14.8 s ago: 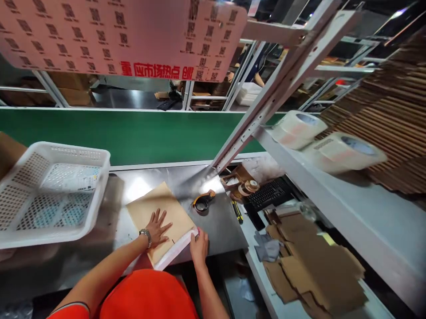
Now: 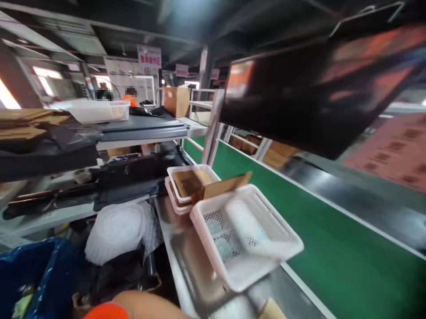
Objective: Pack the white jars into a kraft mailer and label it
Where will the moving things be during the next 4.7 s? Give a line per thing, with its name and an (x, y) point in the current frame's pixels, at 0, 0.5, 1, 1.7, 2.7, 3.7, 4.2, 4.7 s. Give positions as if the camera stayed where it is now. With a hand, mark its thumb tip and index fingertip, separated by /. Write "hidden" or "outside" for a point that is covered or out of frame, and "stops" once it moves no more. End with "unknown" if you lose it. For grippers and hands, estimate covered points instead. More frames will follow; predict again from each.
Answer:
white shipping label: hidden (230, 274) outside outside hidden outside outside hidden

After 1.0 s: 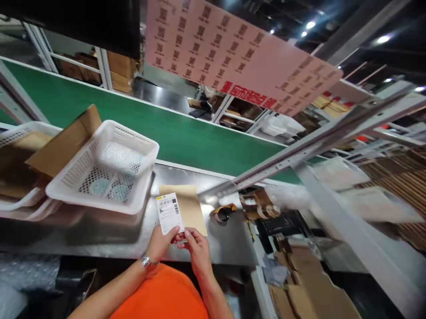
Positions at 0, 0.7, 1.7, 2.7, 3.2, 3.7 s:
white shipping label: (170, 214) (219, 264) (247, 296) (203, 243) (187, 225) hidden
left hand: (185, 227)/(181, 235) (218, 269)/(207, 250) (239, 284)/(238, 294) (160, 254)/(160, 264) (185, 250)/(181, 253) (174, 241)/(172, 244)
right hand: (185, 231)/(180, 233) (235, 282)/(222, 279) unknown

